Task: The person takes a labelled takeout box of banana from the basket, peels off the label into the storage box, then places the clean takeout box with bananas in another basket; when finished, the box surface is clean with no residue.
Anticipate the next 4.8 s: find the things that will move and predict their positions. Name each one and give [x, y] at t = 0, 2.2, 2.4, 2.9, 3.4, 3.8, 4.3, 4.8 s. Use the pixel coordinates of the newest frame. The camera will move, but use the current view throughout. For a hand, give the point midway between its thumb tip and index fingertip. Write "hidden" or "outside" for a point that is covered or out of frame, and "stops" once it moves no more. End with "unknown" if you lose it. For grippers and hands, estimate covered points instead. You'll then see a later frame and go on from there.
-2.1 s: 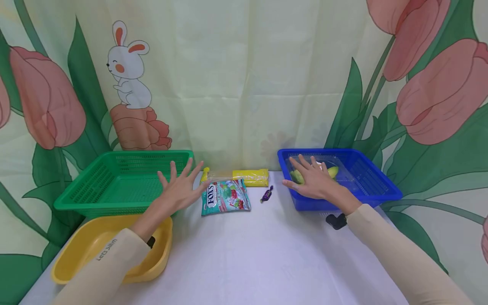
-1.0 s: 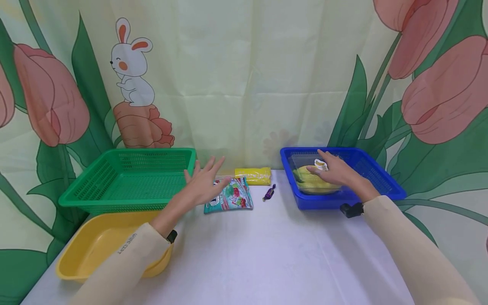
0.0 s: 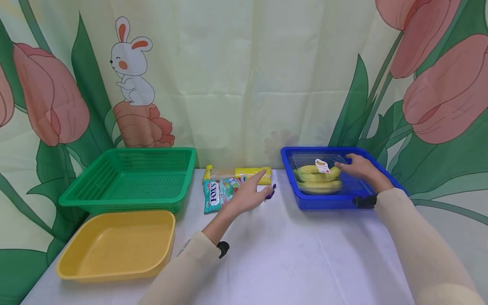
clear plastic box of bananas: [318, 175] hidden [320, 174] [321, 173] [321, 167] [320, 162] [314, 157] [297, 157]
white banana sticker label: [322, 166] hidden [323, 166] [325, 164] [325, 157] [324, 151] [319, 144] [300, 144]
left hand: [272, 179] [301, 187] [301, 187] [301, 187] [300, 187] [295, 181] [278, 159] [265, 144]

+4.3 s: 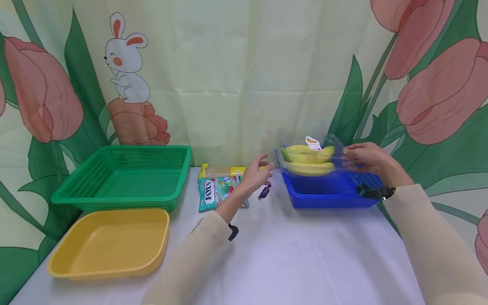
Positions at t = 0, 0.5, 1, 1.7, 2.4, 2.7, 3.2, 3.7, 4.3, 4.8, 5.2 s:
clear plastic box of bananas: [309, 157] [291, 157] [274, 161] [254, 173] [245, 201] [244, 210] [243, 218] stops
white banana sticker label: [313, 144] [295, 143] [276, 149] [255, 162] [246, 190] [245, 200] [244, 208] stops
left hand: [273, 158] [260, 143] [246, 147] [223, 161] [213, 192] [213, 201] [213, 211] [211, 212] [215, 209] stops
right hand: [348, 149] [330, 149] [310, 155] [291, 170] [283, 200] [282, 209] [281, 216] [281, 218] [285, 203] [263, 197] [250, 200]

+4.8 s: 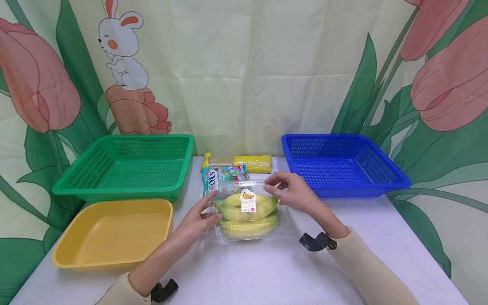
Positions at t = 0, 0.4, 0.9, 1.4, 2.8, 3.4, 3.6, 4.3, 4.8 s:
right hand: [268, 189] [255, 192] [249, 194] [246, 195] [248, 196] [248, 196] stops

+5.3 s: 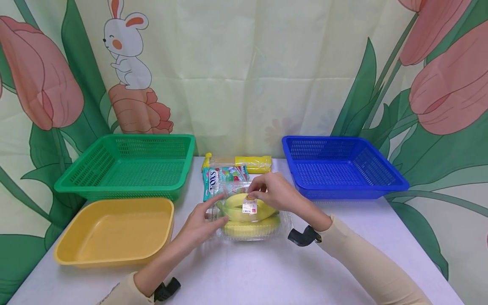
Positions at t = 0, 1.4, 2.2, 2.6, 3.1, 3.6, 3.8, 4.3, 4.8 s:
white banana sticker label: [249, 205] [250, 204] [249, 204] [250, 204] [250, 204] [251, 204] [251, 204] [253, 204] [258, 194]
right hand: [252, 198] [252, 198] [253, 199] [253, 200] [254, 201] [255, 201] [255, 201] [257, 200] [261, 191]

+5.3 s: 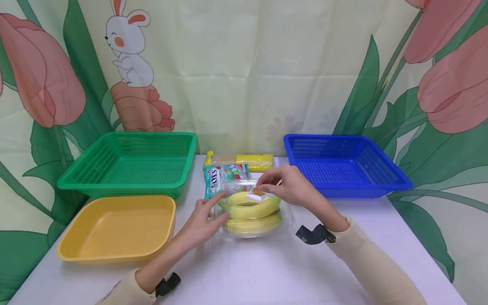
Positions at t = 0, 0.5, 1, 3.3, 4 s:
white banana sticker label: [256, 194] [249, 195] [231, 196] [160, 218] [156, 238]
yellow plastic tray: [118, 229] [118, 229] [118, 229] [149, 243] [149, 244]
left hand: [229, 203] [207, 196] [143, 186] [116, 228] [117, 229]
right hand: [262, 190] [252, 191] [233, 193] [161, 215] [156, 235]

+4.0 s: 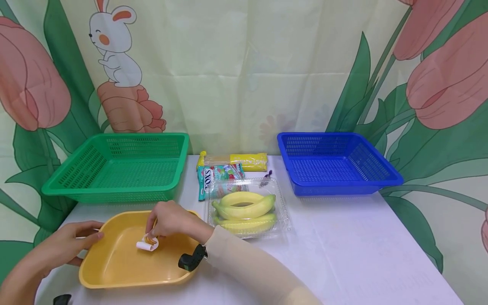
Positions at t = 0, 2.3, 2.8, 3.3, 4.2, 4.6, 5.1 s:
white banana sticker label: [148, 243] [119, 235] stops
yellow plastic tray: [142, 249] hidden hidden [104, 236] stops
right hand: [149, 239] [231, 186] [269, 185] [283, 189] [282, 192] [282, 196] [280, 202]

